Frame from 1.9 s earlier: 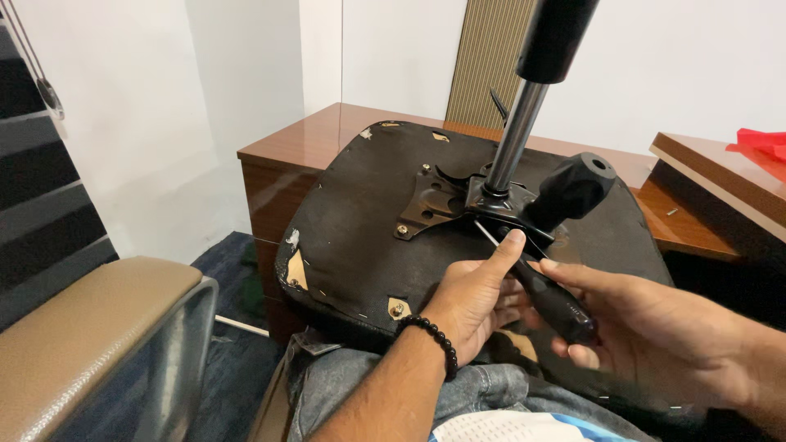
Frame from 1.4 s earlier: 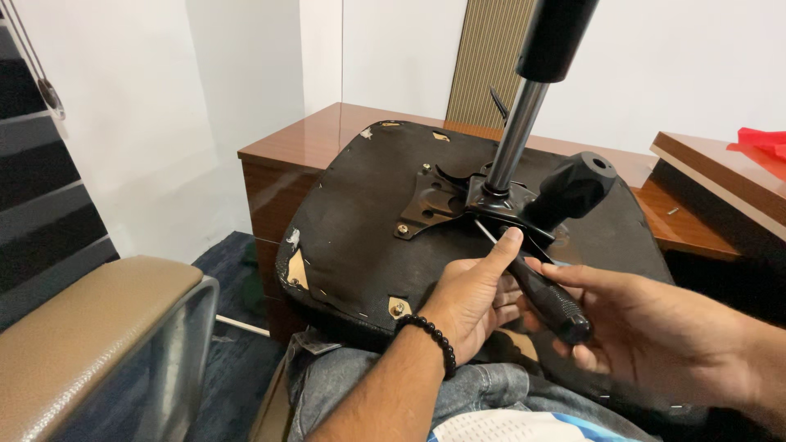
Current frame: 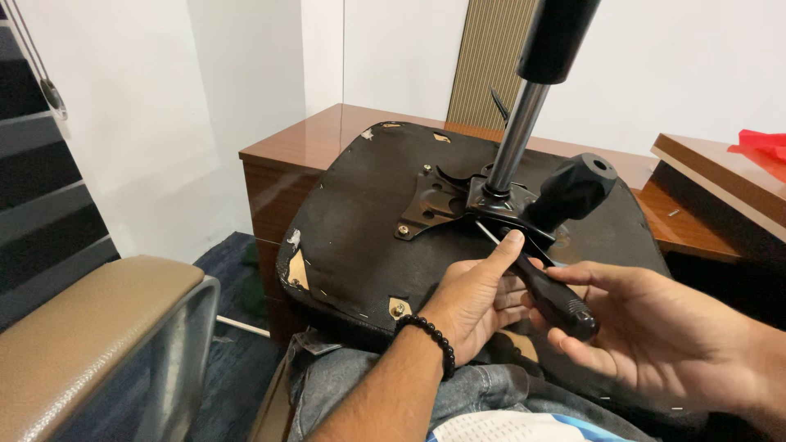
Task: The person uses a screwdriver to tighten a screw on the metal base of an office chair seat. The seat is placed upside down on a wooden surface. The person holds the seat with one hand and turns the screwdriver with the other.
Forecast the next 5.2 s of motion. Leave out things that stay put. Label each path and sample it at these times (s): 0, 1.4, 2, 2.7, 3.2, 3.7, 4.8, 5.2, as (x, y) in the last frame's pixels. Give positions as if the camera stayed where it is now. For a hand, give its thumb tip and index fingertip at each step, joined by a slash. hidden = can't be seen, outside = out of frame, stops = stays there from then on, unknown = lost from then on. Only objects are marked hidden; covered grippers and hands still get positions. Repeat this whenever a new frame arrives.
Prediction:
right hand: (563, 270)/(537, 305) (540, 278)/(547, 319) (552, 275)/(535, 311) (560, 275)/(537, 306) (552, 274)/(536, 323) (556, 282)/(536, 320) (544, 267)/(528, 317) (555, 280)/(526, 299)

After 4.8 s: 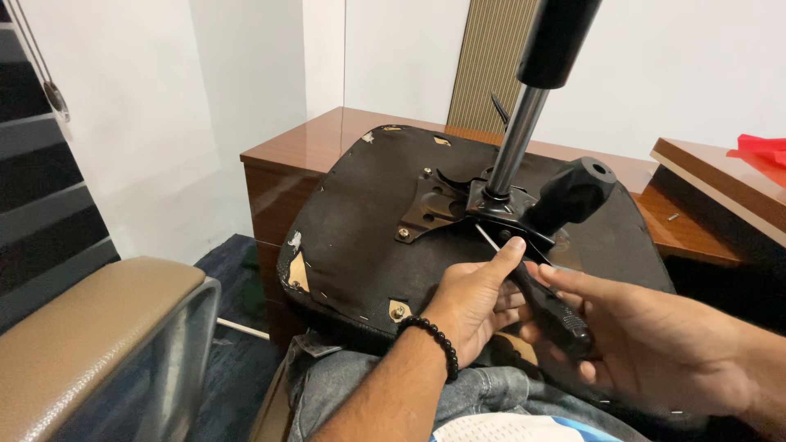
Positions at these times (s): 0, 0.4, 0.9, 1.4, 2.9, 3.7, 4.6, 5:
right hand: (543, 271)/(527, 320) (554, 283)/(525, 301) (553, 277)/(532, 308) (553, 281)/(522, 297) (565, 294)/(532, 324) (534, 286)/(537, 341) (564, 288)/(534, 315) (534, 302)/(532, 333)

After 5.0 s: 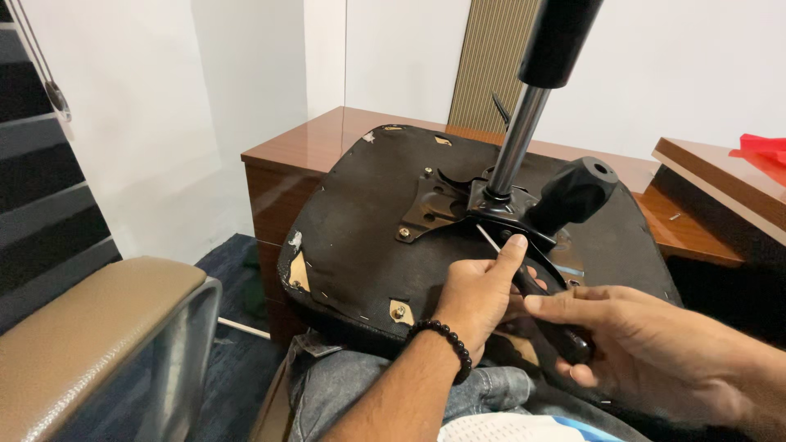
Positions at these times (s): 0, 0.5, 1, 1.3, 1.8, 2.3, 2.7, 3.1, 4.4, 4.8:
black-handled screwdriver: (537, 297) (533, 297) (531, 297) (527, 294) (528, 295) (535, 292) (546, 287) (549, 287) (543, 297) (539, 298)
right hand: (538, 302)/(536, 334) (539, 294)/(537, 337) (541, 292)/(533, 321) (550, 289)/(527, 327) (550, 290)/(523, 321) (558, 278)/(523, 318) (571, 276)/(525, 302) (569, 276)/(528, 302) (545, 293)/(562, 337) (561, 289)/(543, 322)

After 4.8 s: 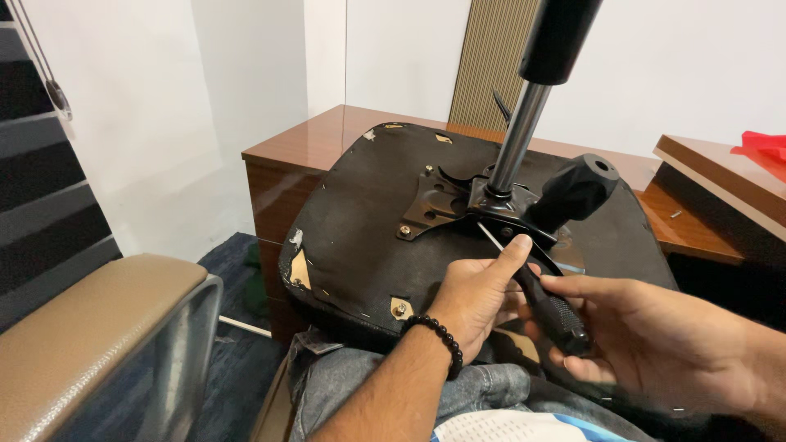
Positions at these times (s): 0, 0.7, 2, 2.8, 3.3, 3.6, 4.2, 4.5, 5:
right hand: (560, 285)/(542, 318) (535, 265)/(525, 328) (536, 283)/(533, 332) (536, 266)/(533, 333) (542, 276)/(533, 319) (557, 283)/(534, 316) (543, 280)/(533, 315) (565, 288)/(541, 313) (557, 283)/(531, 307)

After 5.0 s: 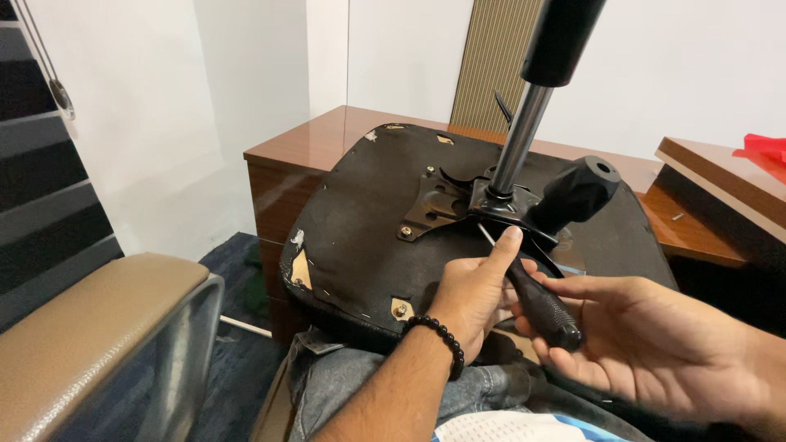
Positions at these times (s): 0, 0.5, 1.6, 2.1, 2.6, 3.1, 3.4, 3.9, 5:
black-handled screwdriver: (532, 290) (535, 291) (537, 296) (538, 292) (534, 293) (535, 292) (532, 293) (558, 283) (557, 288)
left hand: (512, 233)/(530, 270) (513, 234)/(533, 274) (524, 244)/(536, 279) (522, 241)/(533, 276) (517, 238)/(533, 273) (517, 236)/(533, 275) (516, 237)/(531, 272) (514, 243)/(535, 278) (524, 249)/(537, 279)
right hand: (558, 284)/(531, 308) (558, 281)/(531, 312) (538, 280)/(529, 322) (554, 281)/(541, 310) (548, 284)/(535, 314) (543, 288)/(530, 322) (546, 288)/(537, 316) (561, 271)/(546, 298) (558, 282)/(548, 323)

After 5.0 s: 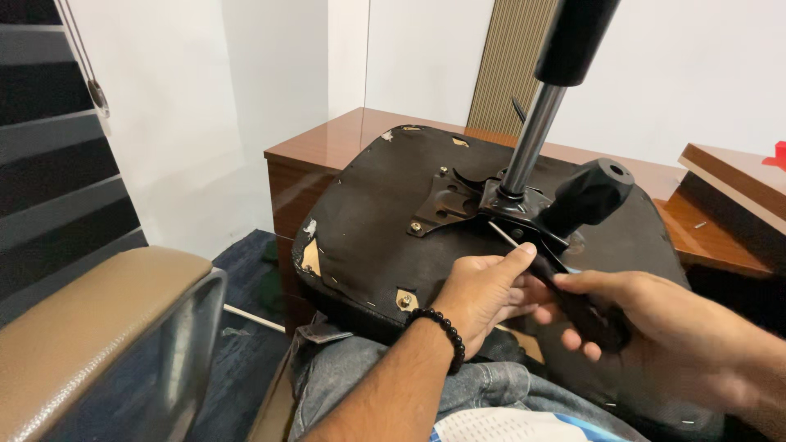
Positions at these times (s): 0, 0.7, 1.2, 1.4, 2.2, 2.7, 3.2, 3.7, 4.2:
black-handled screwdriver: (561, 285) (548, 291) (547, 287) (550, 285) (552, 279) (541, 288) (537, 291) (542, 288) (537, 293)
right hand: (562, 278)/(551, 320) (536, 295)/(540, 323) (544, 290)/(533, 321) (558, 282)/(547, 298) (577, 281)/(577, 328) (540, 305)/(565, 336) (535, 324)/(568, 336) (540, 305)/(572, 328) (527, 310)/(558, 322)

